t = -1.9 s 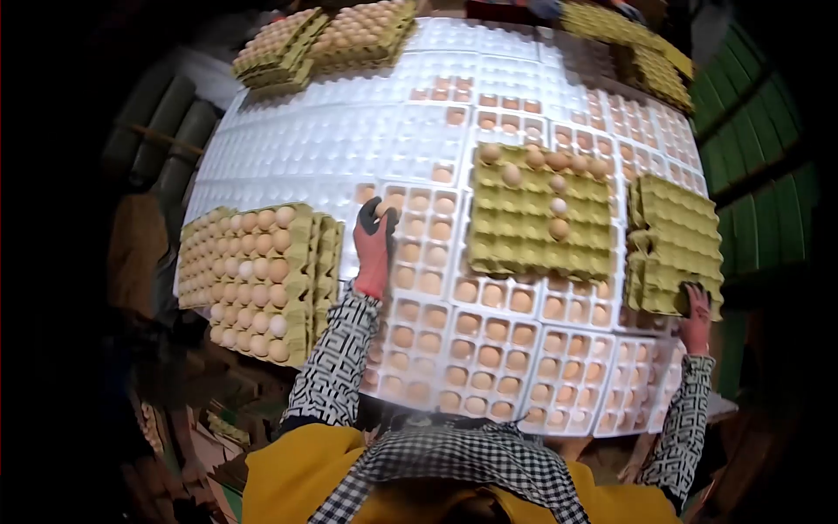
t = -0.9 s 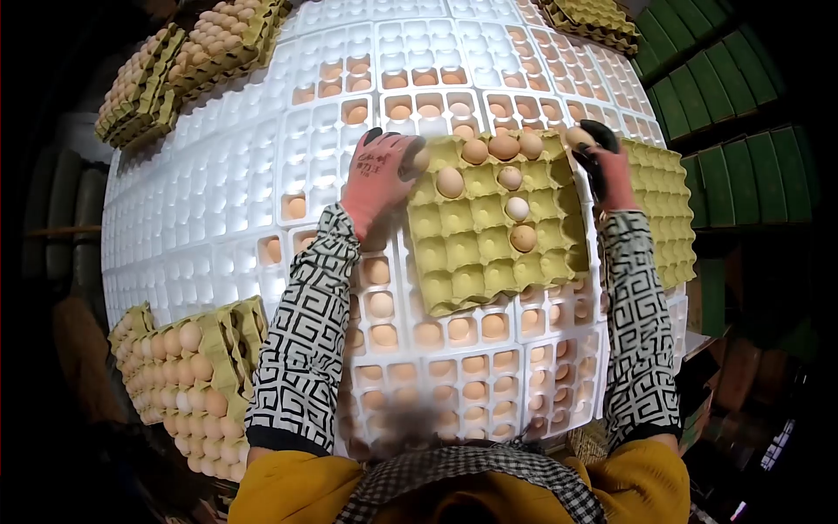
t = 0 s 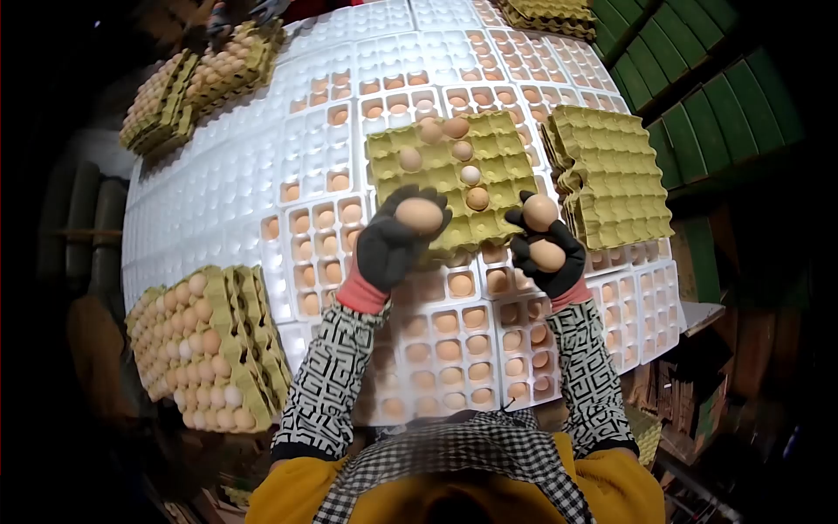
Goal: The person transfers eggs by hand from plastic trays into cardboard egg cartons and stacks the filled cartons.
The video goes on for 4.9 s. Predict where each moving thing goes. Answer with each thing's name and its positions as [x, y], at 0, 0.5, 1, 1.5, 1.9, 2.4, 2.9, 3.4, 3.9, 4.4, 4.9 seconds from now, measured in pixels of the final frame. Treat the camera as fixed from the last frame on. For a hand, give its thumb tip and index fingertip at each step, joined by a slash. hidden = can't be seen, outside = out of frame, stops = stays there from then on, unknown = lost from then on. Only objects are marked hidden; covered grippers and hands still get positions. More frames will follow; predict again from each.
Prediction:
brown egg: [419, 216] [426, 439] [500, 468] hidden hidden hidden hidden hidden hidden hidden hidden
brown egg: [546, 255] [472, 436] [511, 461] hidden hidden hidden hidden hidden hidden hidden hidden
brown egg: [540, 212] [437, 426] [493, 462] hidden hidden hidden hidden hidden hidden hidden hidden
left hand: [405, 231]/[414, 188] [442, 448]/[410, 430] [506, 476]/[503, 471] [542, 429]/[536, 429] [546, 436]/[537, 439] [544, 436]/[533, 437] [541, 433]/[531, 435] [480, 455]/[471, 451] [319, 492]/[304, 487] [175, 312]/[175, 298] [203, 273]/[209, 252]
right hand: [555, 216]/[524, 197] [459, 438]/[432, 431] [495, 462]/[499, 462] [515, 353]/[522, 343] [531, 265]/[536, 254] [566, 207]/[575, 204] [532, 257]/[545, 253] outside [432, 415]/[420, 397] [367, 380]/[375, 364] [260, 306]/[269, 304]

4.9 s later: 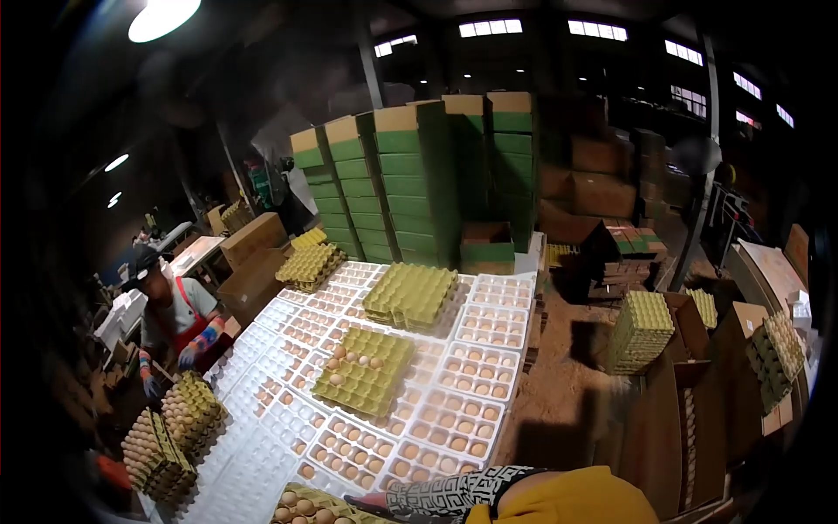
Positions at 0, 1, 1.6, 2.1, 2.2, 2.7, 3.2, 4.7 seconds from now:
green cardboard egg tray: [312, 511] [420, 432] stops
stack of green trays filled with eggs: [321, 511] [425, 435] stops
brown egg: hidden [349, 441] [353, 430] [342, 433] [339, 434] [327, 436] hidden hidden
pale brown egg: hidden [360, 424] [364, 415] [348, 415] [345, 415] [327, 413] hidden hidden
brown egg: hidden [388, 467] [390, 451] stops
brown egg: hidden [389, 430] [384, 411] stops
left hand: [290, 477]/[284, 474] [387, 472]/[389, 463] [361, 433]/[348, 420] [367, 423]/[355, 413] [370, 423]/[359, 409] [327, 421]/[323, 403] [381, 428]/[370, 425] [307, 424]/[297, 412]
right hand: [338, 487]/[343, 492] [432, 382]/[420, 382] [392, 376]/[387, 365] [386, 389]/[386, 381] [384, 391]/[384, 385] [382, 361]/[390, 360] [377, 405]/[380, 387] [309, 360]/[307, 350]

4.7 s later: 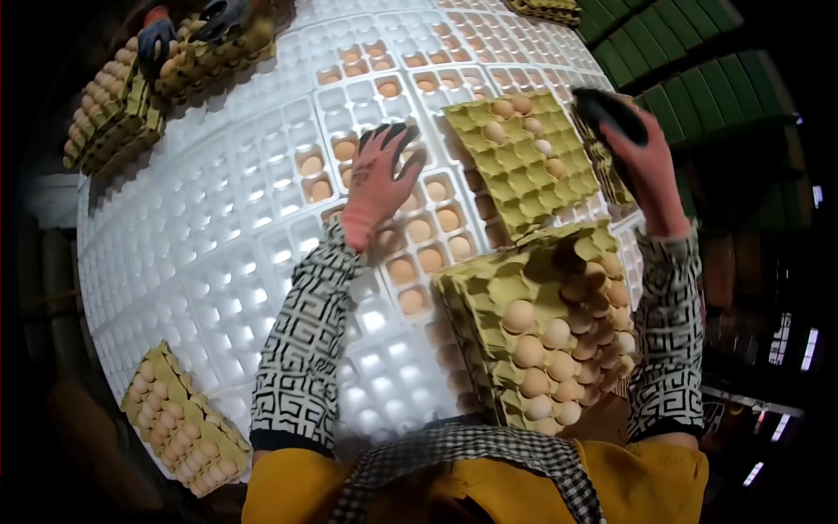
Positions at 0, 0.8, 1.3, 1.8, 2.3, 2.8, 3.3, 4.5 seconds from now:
brown egg: [592, 275] [592, 275] [680, 255] hidden hidden hidden hidden hidden
brown egg: [664, 405] [664, 405] [664, 405] [554, 375] [244, 221] [253, 186] [253, 186] hidden
left hand: [418, 168]/[419, 137] [561, 337]/[556, 307] [557, 378]/[543, 305] [526, 383]/[514, 350] [249, 230]/[234, 213] [235, 195]/[225, 176] [550, 359]/[567, 317] [607, 344]/[596, 329]
right hand: [590, 123]/[589, 101] [679, 275]/[667, 257] [687, 259]/[674, 238] [592, 286]/[606, 268] [253, 179]/[268, 163] [272, 218]/[271, 179] [592, 309]/[610, 293] [670, 320]/[659, 298]

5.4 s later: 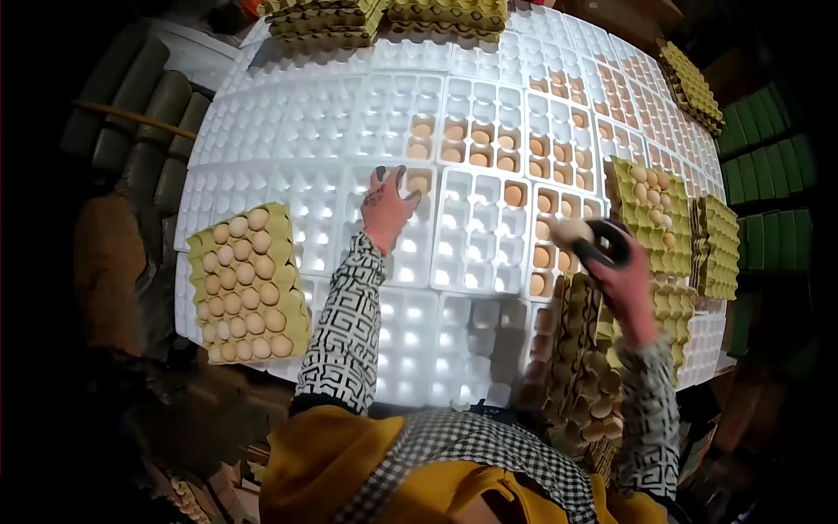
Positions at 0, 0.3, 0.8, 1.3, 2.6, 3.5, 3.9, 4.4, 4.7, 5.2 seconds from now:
white egg: [668, 396] [668, 396] [668, 396] [668, 396] [668, 396] [668, 396] [653, 397] [666, 389] [679, 401] [627, 419]
brown egg: [657, 417] [657, 417] [657, 417] [657, 417] [657, 417] [657, 417] [657, 417] [657, 417] [662, 417] [602, 440]
pale brown egg: [624, 408] [624, 408] [624, 408] [624, 408] [624, 408] [624, 408] [624, 408] [624, 408] [636, 409] [458, 277]
left hand: [415, 194]/[397, 169] [369, 160]/[363, 142] [492, 256]/[498, 225] [633, 397]/[635, 362] [493, 282]/[481, 251] [540, 313]/[556, 279] [620, 439]/[636, 416] [654, 434]/[659, 404] [656, 422]/[663, 400] [477, 307]/[460, 278]
right hand: [581, 251]/[589, 232] [465, 204]/[478, 183] [656, 343]/[669, 308] [652, 394]/[658, 369] [603, 332]/[609, 309] [724, 354]/[735, 328] [663, 407]/[675, 386] [671, 405]/[684, 379] [671, 429]/[681, 410] [602, 458]/[627, 426]

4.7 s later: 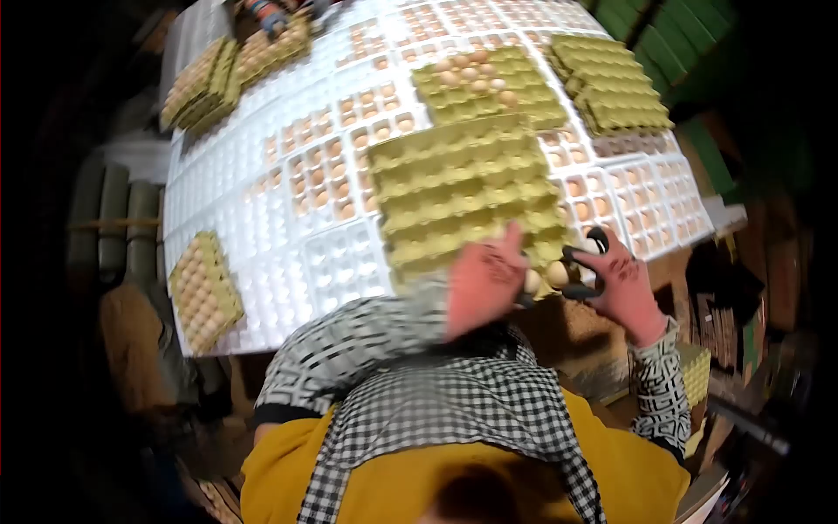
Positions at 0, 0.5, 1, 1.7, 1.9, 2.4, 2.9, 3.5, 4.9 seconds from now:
stack of empty green egg trays: [606, 89] [606, 89] [606, 89] [606, 89] [606, 89] [606, 89] [606, 89] [683, 130] [689, 388]
green cardboard egg tray: [469, 203] [469, 203] [469, 203] [464, 220] [495, 219] [616, 74] [606, 87] [674, 118] [688, 392]
white egg: [588, 248] [396, 266] [329, 215] hidden hidden hidden hidden hidden hidden
brown egg: [558, 274] [368, 296] hidden hidden hidden hidden hidden hidden hidden
pale brown egg: [529, 280] [298, 222] [294, 228] hidden hidden hidden hidden hidden hidden
left hand: [521, 275]/[523, 244] [298, 234]/[283, 220] [305, 253]/[305, 234] [329, 256]/[322, 238] [379, 253]/[372, 222] [445, 261]/[438, 222] [441, 267]/[435, 228] [429, 256]/[421, 220] [605, 288]/[584, 268]
right hand: [588, 287]/[579, 251] [371, 316]/[377, 266] [322, 238]/[315, 218] [419, 322]/[411, 271] [519, 305]/[506, 264] [649, 124]/[634, 94] [632, 121]/[647, 130] [677, 228]/[681, 220] [667, 393]/[668, 396]

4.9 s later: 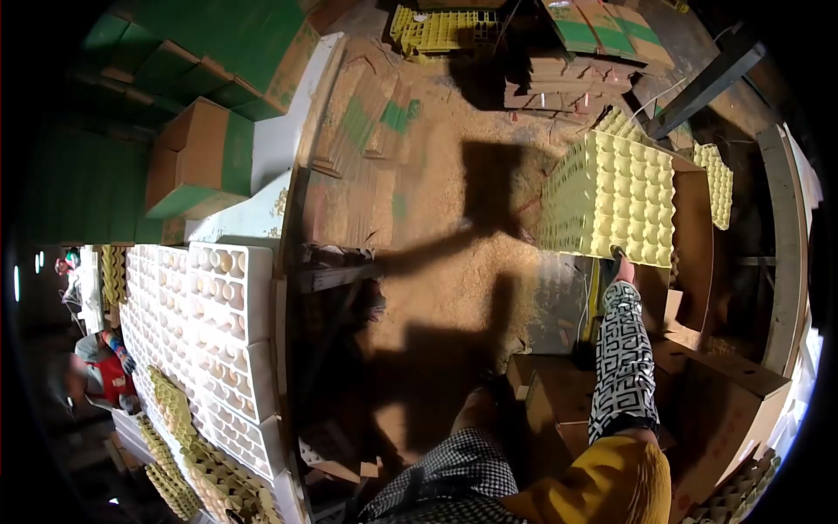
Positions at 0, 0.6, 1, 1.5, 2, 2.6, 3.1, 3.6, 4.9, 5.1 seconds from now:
stack of empty green egg trays: [626, 199] [593, 204] [593, 204] [593, 204] [593, 204] hidden hidden hidden hidden hidden
green cardboard egg tray: [632, 199] [598, 190] [598, 190] [598, 190] hidden hidden hidden hidden hidden hidden
left hand: [247, 498]/[237, 496] [238, 523]/[224, 516] outside [216, 512]/[206, 503] [201, 504]/[195, 496] [206, 471]/[199, 466] outside outside [208, 515]/[200, 509] outside
right hand: [610, 250]/[618, 243] [420, 382]/[416, 370] [251, 523]/[228, 511] [207, 486]/[194, 472] [196, 478]/[181, 466] [188, 464]/[178, 461] outside outside [180, 510]/[178, 498] [207, 493]/[195, 482]

